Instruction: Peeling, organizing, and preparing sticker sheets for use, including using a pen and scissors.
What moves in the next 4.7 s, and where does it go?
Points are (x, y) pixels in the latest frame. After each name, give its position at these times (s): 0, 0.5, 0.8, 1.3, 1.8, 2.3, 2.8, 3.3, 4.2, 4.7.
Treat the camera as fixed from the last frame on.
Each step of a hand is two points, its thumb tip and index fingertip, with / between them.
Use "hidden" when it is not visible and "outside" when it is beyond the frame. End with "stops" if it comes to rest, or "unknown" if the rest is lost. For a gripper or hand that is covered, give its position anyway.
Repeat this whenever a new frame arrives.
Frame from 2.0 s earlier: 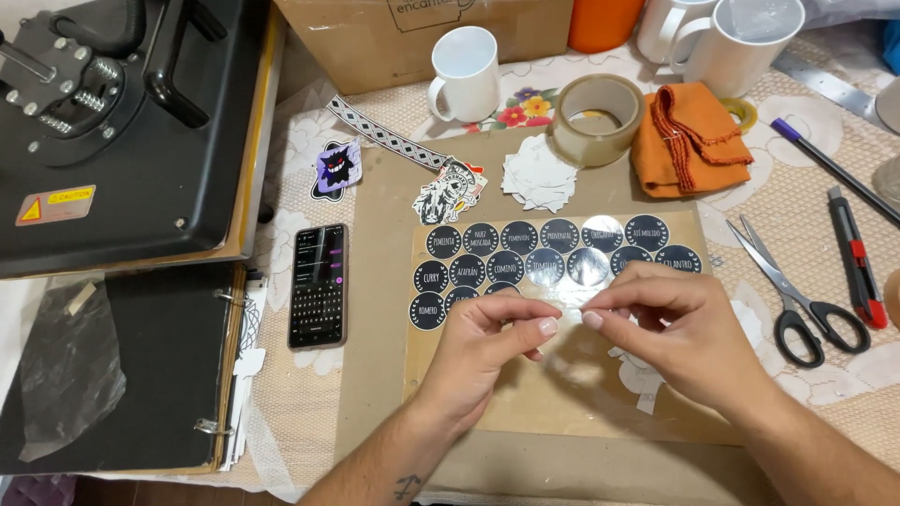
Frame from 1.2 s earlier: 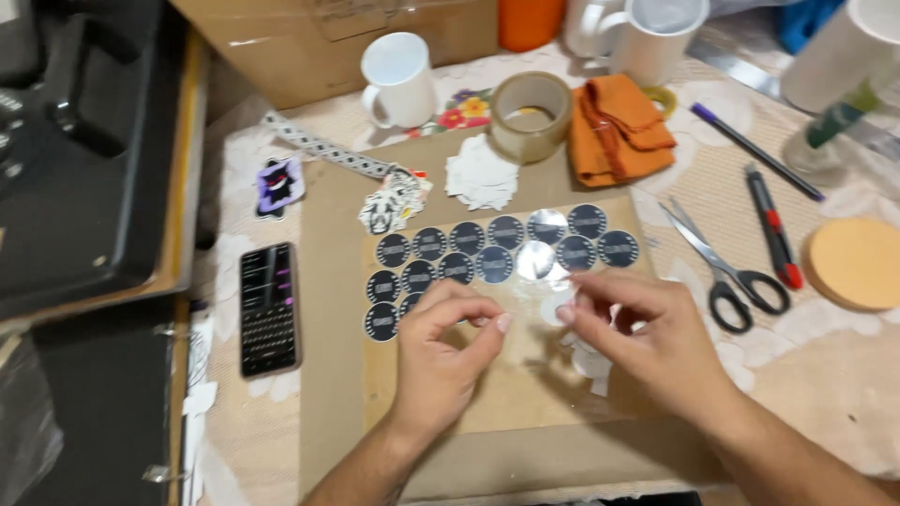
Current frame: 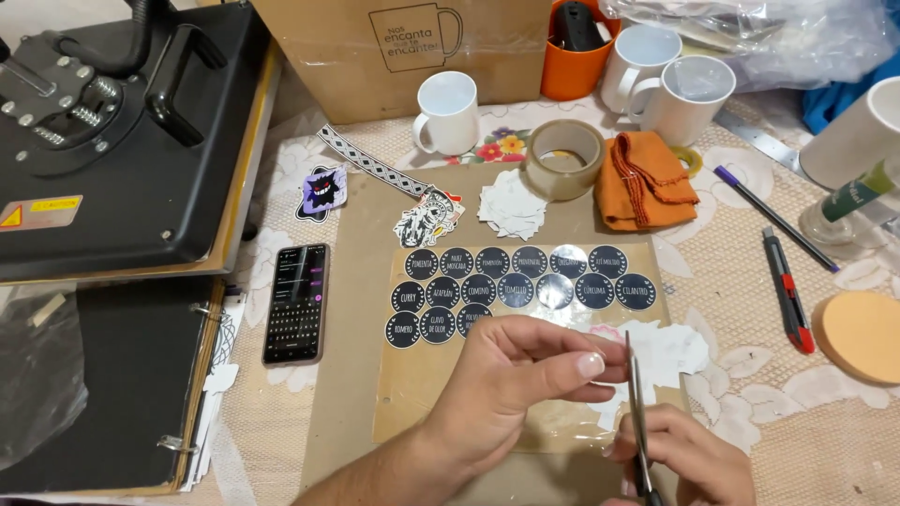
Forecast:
black-handled scissors: (640, 429) (628, 420) (633, 412) (633, 404) (749, 306) (651, 273) stops
bunch of black-and-white illustrated stickers: (426, 219) (426, 219) (426, 219) (426, 219) (426, 219) (426, 219) (411, 227) (406, 181) (377, 190) (382, 197)
left hand: (599, 365)/(614, 350) (590, 355)/(597, 347) (563, 353)/(562, 345) (576, 328)/(560, 243) (382, 278)/(323, 249) (370, 289)/(316, 273) (359, 281)/(300, 259) (368, 276)/(288, 243) (379, 209)/(328, 198) (387, 206)/(319, 190)
right hand: (598, 498)/(610, 460) (588, 498)/(601, 445) (594, 421)/(642, 421) (650, 403)/(653, 383) (755, 339)/(762, 293) (428, 248)/(417, 250) (433, 241)/(403, 223) (408, 176)/(413, 158) (408, 187)/(394, 180) (417, 204)/(408, 196)

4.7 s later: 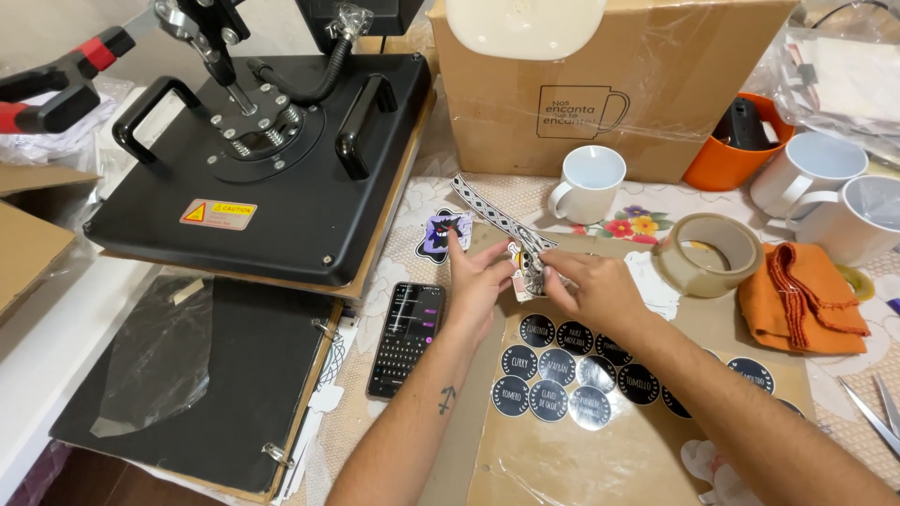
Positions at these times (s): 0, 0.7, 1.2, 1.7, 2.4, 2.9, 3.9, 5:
white bear-shaped sticker: hidden hidden hidden hidden (542, 260) (596, 317) (597, 292) (599, 303)
bunch of black-and-white illustrated stickers: (529, 264) (540, 265) (553, 263) (549, 257) (561, 264) stops
left hand: (517, 267)/(447, 235) (506, 273)/(433, 223) (523, 268)/(496, 210) (530, 268)/(517, 227) (515, 256)/(450, 198) (563, 311)/(503, 204) (567, 305)/(517, 234) (575, 323)/(512, 238)
right hand: (547, 271)/(538, 261) (572, 254)/(561, 241) (551, 248)/(548, 250) (551, 259)/(546, 262) (583, 238)/(571, 230) (589, 258)/(580, 236) (633, 299)/(653, 246) (599, 319)/(606, 321)

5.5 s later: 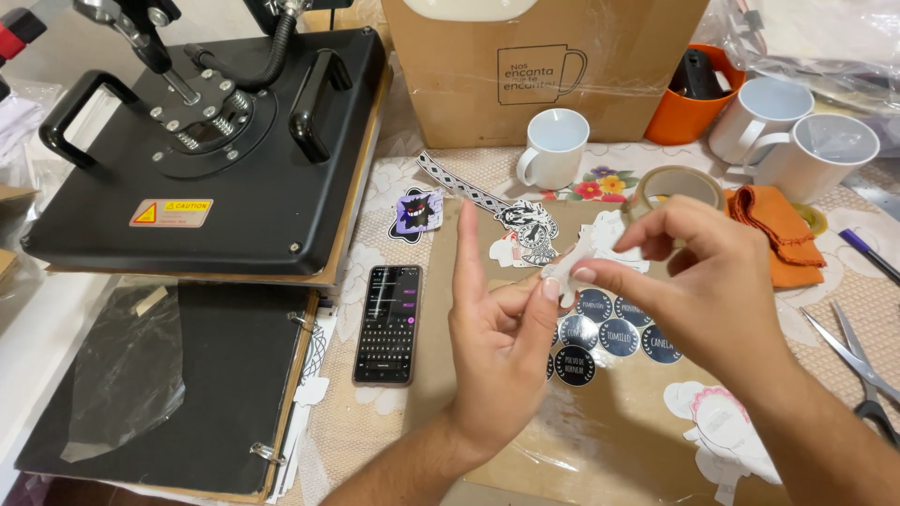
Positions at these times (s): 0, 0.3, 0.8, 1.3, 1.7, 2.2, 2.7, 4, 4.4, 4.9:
black pen with purple end: (872, 257) (872, 257) (872, 257) (872, 257) (872, 257) (872, 257) (872, 257) (872, 257) (872, 257) outside
white bear-shaped sticker: (581, 264) (586, 302) (660, 486) stops
small white mushroom-shaped sticker: hidden hidden hidden hidden hidden hidden hidden (543, 235) (605, 440) (596, 433)
left hand: (549, 286)/(465, 209) (581, 301)/(516, 210) (626, 359)/(652, 349) (610, 353)/(653, 339) (493, 242)/(503, 218) (527, 274)/(509, 255) (520, 273)/(514, 254) (561, 253)/(572, 206) (616, 474)/(623, 471) (599, 468)/(601, 454)
right hand: (579, 272)/(629, 259) (640, 297)/(619, 255) (707, 378)/(693, 364) (676, 347)/(673, 350) (691, 325)/(696, 318) (763, 336)/(762, 305) (607, 313)/(609, 245) (655, 246)/(683, 193) outside outside

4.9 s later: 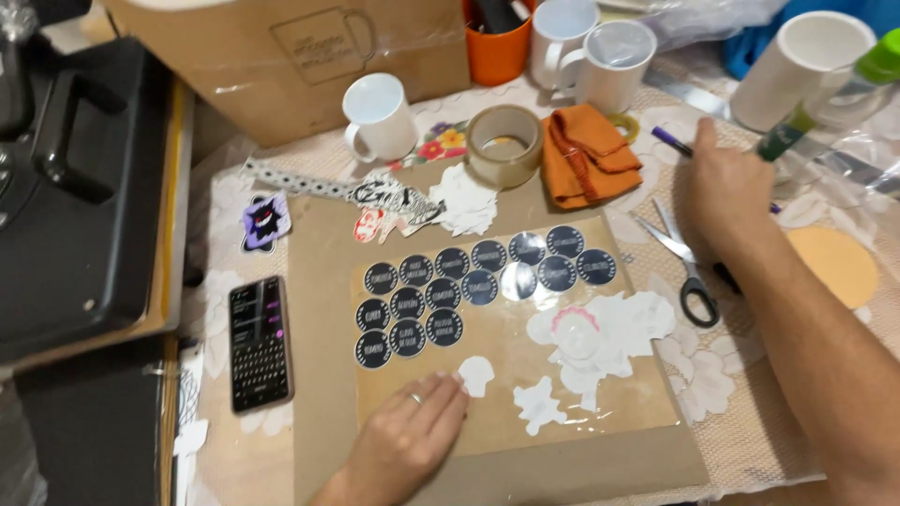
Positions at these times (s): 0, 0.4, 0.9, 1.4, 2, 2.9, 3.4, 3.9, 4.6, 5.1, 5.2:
black pen with purple end: (681, 146) (481, 362) (502, 405) (505, 408) (434, 357) (431, 348) (437, 344) (440, 344) (448, 344) stops
left hand: (464, 406)/(464, 393) (483, 419)/(458, 381) (476, 429)/(470, 418) (458, 449)/(462, 462) (491, 500)/(469, 452) (484, 498)/(470, 451) (485, 487)/(470, 454) (475, 461)/(470, 455) (479, 471)/(470, 454) (469, 448)/(469, 456) (469, 448)/(469, 454)
right hand: (716, 162)/(709, 121) (597, 360)/(554, 320) (482, 425)/(495, 352) (483, 467)/(497, 429) (491, 386)/(507, 362) (489, 387)/(502, 357) stops

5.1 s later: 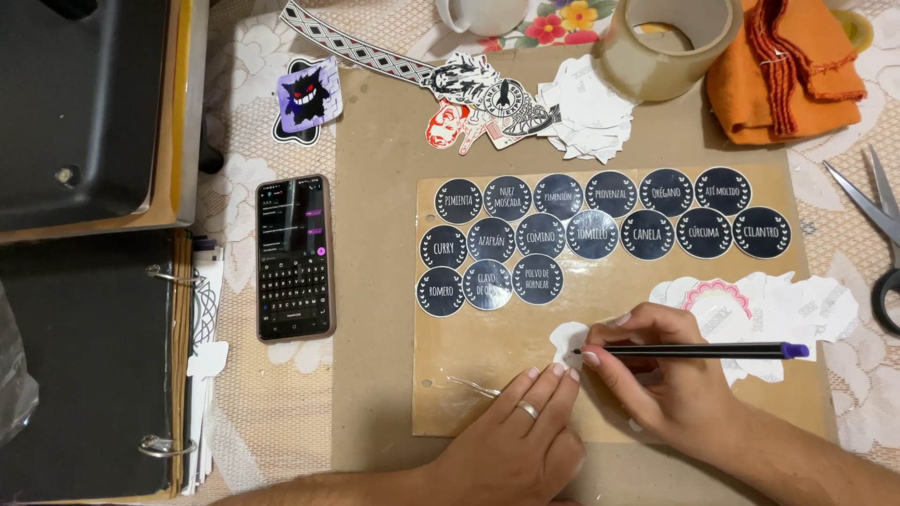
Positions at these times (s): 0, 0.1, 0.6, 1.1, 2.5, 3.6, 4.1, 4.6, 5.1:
black pen with purple end: (692, 351) (690, 351) (694, 350) (744, 437) outside (814, 160) (827, 192) stops
small white mushroom-shaped sticker: (568, 342) (568, 342) (568, 342) (568, 342) (556, 373) hidden hidden hidden hidden
left hand: (564, 440)/(555, 444) (566, 441)/(556, 442) (565, 441)/(556, 445) (546, 404)/(552, 399) (547, 379)/(560, 373) outside (455, 156)/(450, 115) (446, 126)/(443, 84) (456, 119)/(450, 120)
right hand: (598, 359)/(626, 329) (597, 360)/(626, 330) (598, 360)/(629, 330) (660, 438)/(708, 419) (844, 202)/outside (813, 224)/(872, 146) (537, 147)/(524, 64) (481, 98)/(500, 21) (484, 113)/outside

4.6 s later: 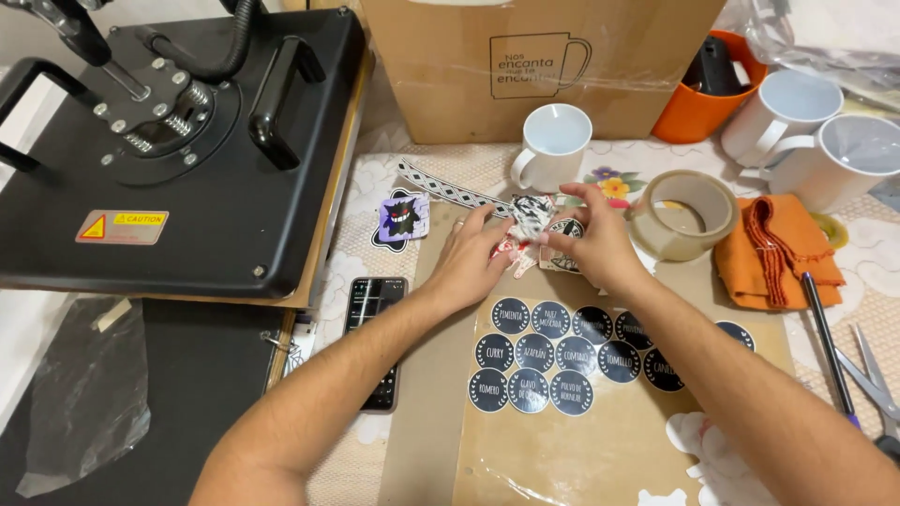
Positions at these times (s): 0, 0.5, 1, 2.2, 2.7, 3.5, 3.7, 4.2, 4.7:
skull sticker with white backing: hidden hidden hidden (542, 240) (537, 285) (582, 392) (582, 392) (582, 405) (608, 428)
bunch of black-and-white illustrated stickers: (533, 216) (535, 222) (536, 221) (555, 208) (563, 210) stops
left hand: (511, 255)/(512, 223) (516, 247)/(511, 246) (503, 241)/(501, 247) (525, 250)/(524, 247) (523, 301)/(513, 262) (571, 440)/(567, 386) (577, 446)/(572, 386) (582, 456)/(575, 393) (607, 442)/(599, 394)
right hand: (543, 241)/(563, 189) (543, 252)/(553, 175) (540, 258)/(551, 186) (587, 214)/(601, 158) (600, 304)/(590, 295) (599, 413)/(595, 398) (594, 415)/(594, 396) (591, 414)/(604, 398) (635, 424)/(639, 435)

